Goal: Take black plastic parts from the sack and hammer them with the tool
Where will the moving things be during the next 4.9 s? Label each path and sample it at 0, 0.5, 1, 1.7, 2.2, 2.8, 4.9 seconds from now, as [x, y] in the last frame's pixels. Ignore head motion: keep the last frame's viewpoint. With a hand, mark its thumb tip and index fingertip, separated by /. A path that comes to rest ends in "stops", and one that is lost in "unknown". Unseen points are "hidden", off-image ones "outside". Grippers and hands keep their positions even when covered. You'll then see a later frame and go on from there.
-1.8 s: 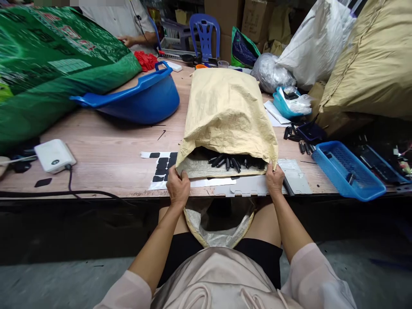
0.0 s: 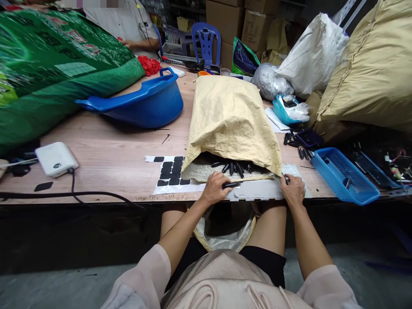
small hammer with yellow-green face: [288, 181] [304, 179] [280, 185] [238, 197] [241, 196] [275, 191] [275, 190]
left hand: [230, 188]/[231, 184] [230, 189]/[231, 185] [230, 190]/[229, 185] [230, 189]/[229, 185] [230, 188]/[229, 185] [230, 188]/[229, 187] [170, 202]/[170, 205]
right hand: [284, 176]/[286, 175] [306, 186]/[302, 189] unknown

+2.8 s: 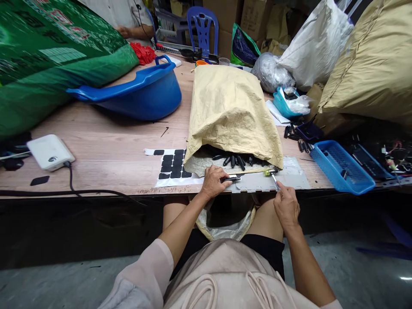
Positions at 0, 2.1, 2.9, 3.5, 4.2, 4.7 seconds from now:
small hammer with yellow-green face: [276, 183] [275, 182] [275, 181] [274, 182] [266, 185] [242, 188]
left hand: [231, 181]/[229, 180] [171, 196]/[171, 199] unknown
right hand: [279, 191]/[276, 180] [278, 191]/[276, 181] [278, 192]/[275, 181] [277, 192]/[274, 181] [265, 193]/[264, 182] [244, 194]/[239, 182]

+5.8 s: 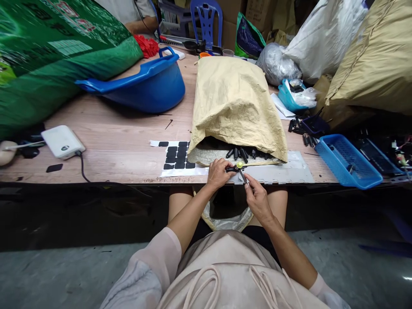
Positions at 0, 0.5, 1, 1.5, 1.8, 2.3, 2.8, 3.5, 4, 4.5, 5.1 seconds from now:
small hammer with yellow-green face: [245, 179] [245, 174] [246, 177] [273, 176] [269, 174] [268, 174] [268, 174] [248, 178] [243, 176] [246, 180] [272, 176]
black plastic part: [234, 169] [234, 169] [234, 170] [234, 169] [234, 170] [237, 188] hidden hidden hidden hidden hidden
black plastic part: hidden hidden hidden hidden hidden hidden [223, 158] [232, 169] [234, 169] [233, 170] [235, 166]
left hand: [233, 172]/[233, 168] [234, 173]/[233, 169] [233, 173]/[233, 169] [233, 173]/[232, 170] [234, 173]/[232, 172] [237, 189]/[239, 185] [222, 162]/[221, 162] [231, 173]/[232, 169] [233, 172]/[232, 169] [232, 172]/[231, 170] [228, 163]/[227, 172]
right hand: [247, 184]/[242, 173] [246, 181]/[241, 168] [249, 183]/[243, 171] [275, 182]/[271, 171] [273, 183]/[269, 172] [272, 183]/[268, 173] [271, 183]/[268, 172] [251, 185]/[248, 172] [244, 185]/[239, 172] [249, 185]/[244, 173] [275, 185]/[272, 174]

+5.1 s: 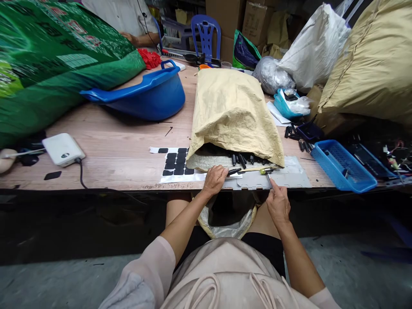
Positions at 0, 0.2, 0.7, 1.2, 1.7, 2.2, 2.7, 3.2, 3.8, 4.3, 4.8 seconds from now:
small hammer with yellow-green face: [270, 181] [268, 180] [268, 181] [268, 180] [269, 183] [241, 183] [242, 185] [270, 182] stops
black plastic part: hidden hidden hidden [243, 167] [232, 173] [230, 174] [231, 174] [234, 173] [238, 185] hidden hidden
left hand: [227, 169]/[226, 178] [227, 170]/[226, 180] [239, 182]/[243, 178] [238, 170]/[240, 168] [230, 177]/[230, 173] [230, 177]/[232, 173] [231, 177]/[232, 173] [230, 173]/[231, 173] [233, 184]/[233, 186] [231, 161]/[230, 164] [228, 175]/[225, 174]
right hand: [273, 191]/[270, 179] [271, 191]/[269, 178] [270, 191]/[268, 179] [270, 191]/[267, 179] [266, 189]/[267, 178] [243, 191]/[240, 178] [244, 192]/[241, 179] [273, 189]/[269, 179] stops

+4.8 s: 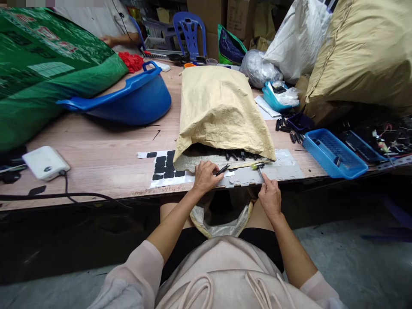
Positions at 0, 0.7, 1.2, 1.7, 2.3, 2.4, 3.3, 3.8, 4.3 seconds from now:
small hammer with yellow-green face: [261, 176] [235, 181] [228, 183] [260, 177] [260, 176] [260, 176] [259, 176] [254, 176] [239, 182]
black plastic part: [222, 170] [224, 172] [221, 171] [225, 172] [229, 194] hidden hidden hidden hidden
left hand: [221, 173]/[218, 173] [224, 174]/[223, 171] [223, 174]/[222, 172] [224, 175]/[223, 172] [228, 196]/[227, 193] [228, 200]/[227, 196] [218, 173]/[219, 170] [225, 174]/[223, 170] [226, 175]/[224, 171]
right hand: [264, 184]/[262, 173] [237, 188]/[233, 176] [232, 190]/[227, 178] [261, 183]/[259, 172] [262, 185]/[260, 174] [263, 185]/[260, 174] [262, 185]/[260, 174] [254, 183]/[254, 172] [240, 189]/[235, 176]

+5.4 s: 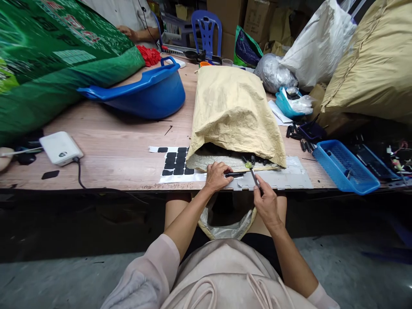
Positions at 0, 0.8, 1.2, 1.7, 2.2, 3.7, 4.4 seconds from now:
small hammer with yellow-green face: [256, 179] [269, 174] [274, 177] [273, 176] [271, 177] [251, 179] [240, 180]
black plastic part: [234, 174] [235, 173] [242, 206] hidden hidden hidden hidden
left hand: [231, 178]/[232, 173] [229, 168]/[228, 175] [238, 205]/[237, 203] [237, 192]/[238, 190] [238, 164]/[239, 164] [234, 175]/[233, 172] [234, 176]/[232, 173]
right hand: [257, 186]/[254, 175] [271, 172]/[271, 172] [270, 170]/[272, 173] [269, 170]/[272, 174] [269, 171]/[271, 174] [252, 182]/[249, 170] [241, 182]/[237, 171]

